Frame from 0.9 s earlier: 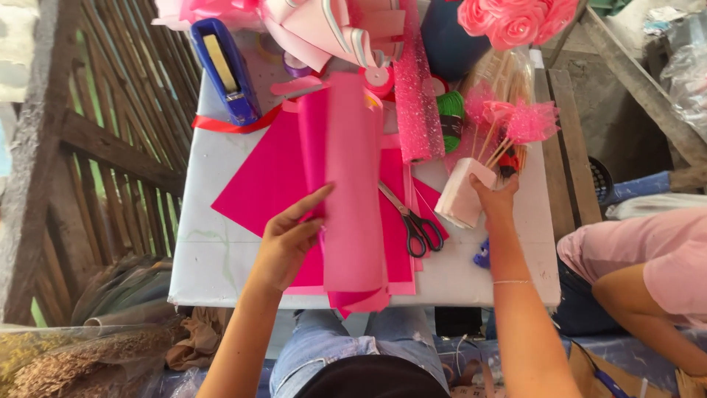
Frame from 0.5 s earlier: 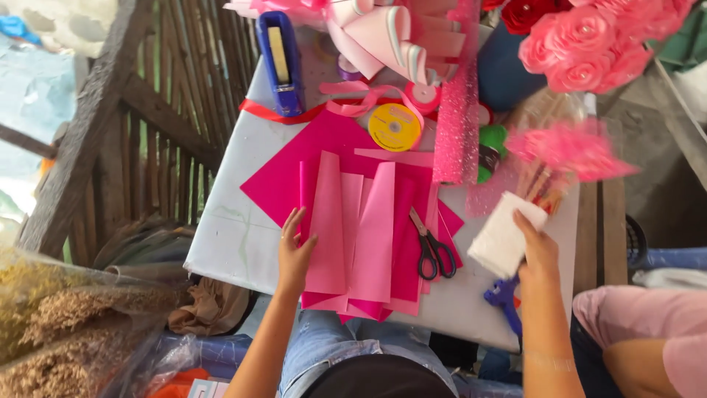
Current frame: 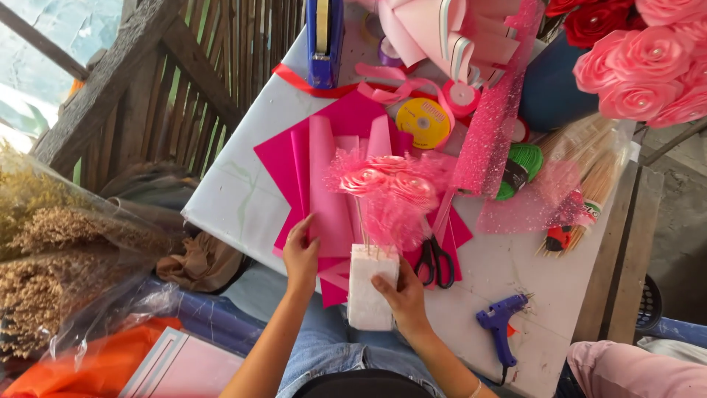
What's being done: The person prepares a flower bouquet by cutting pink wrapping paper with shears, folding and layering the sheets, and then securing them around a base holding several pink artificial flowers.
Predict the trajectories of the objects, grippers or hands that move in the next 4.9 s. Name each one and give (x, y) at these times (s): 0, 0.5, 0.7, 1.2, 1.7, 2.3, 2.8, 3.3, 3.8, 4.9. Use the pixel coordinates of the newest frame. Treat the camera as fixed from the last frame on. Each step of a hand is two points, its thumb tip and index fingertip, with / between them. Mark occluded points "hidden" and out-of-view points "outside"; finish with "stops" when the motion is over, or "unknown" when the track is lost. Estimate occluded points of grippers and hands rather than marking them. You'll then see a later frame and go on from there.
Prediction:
white foam block with pink flowers: (376, 254) (365, 258) (364, 262) (361, 260) (361, 269) (362, 267) (353, 270) stops
left hand: (315, 243)/(312, 214) (290, 263)/(282, 273) (325, 268)/(306, 260) (323, 258)/(304, 237) (326, 265)/(325, 242) (332, 264)/(333, 250) (318, 278)/(327, 254) (345, 274)/(328, 252) (349, 269)/(327, 249) (352, 270)/(333, 250)
right hand: (375, 276)/(382, 257) (396, 275)/(404, 255) (350, 311)/(395, 263) (354, 301)/(378, 280) (367, 305)/(376, 289) (370, 298)/(383, 268) (363, 294)/(373, 287) (377, 278)/(385, 272) (382, 265)/(385, 268) (360, 274)/(371, 271)

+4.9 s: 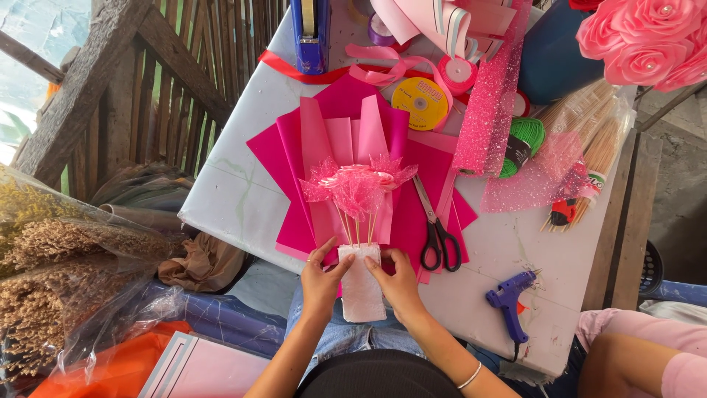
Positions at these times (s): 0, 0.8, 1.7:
folded pink wrapping paper sheets: (345, 177) (349, 177) (295, 127)
white foam block with pink flowers: (359, 251) (369, 248) (368, 239)
left hand: (356, 255)/(335, 236) (340, 248)/(340, 247) (347, 248)/(366, 244)
right hand: (363, 259)/(375, 255) (378, 251)/(388, 254) (350, 277)/(382, 236)

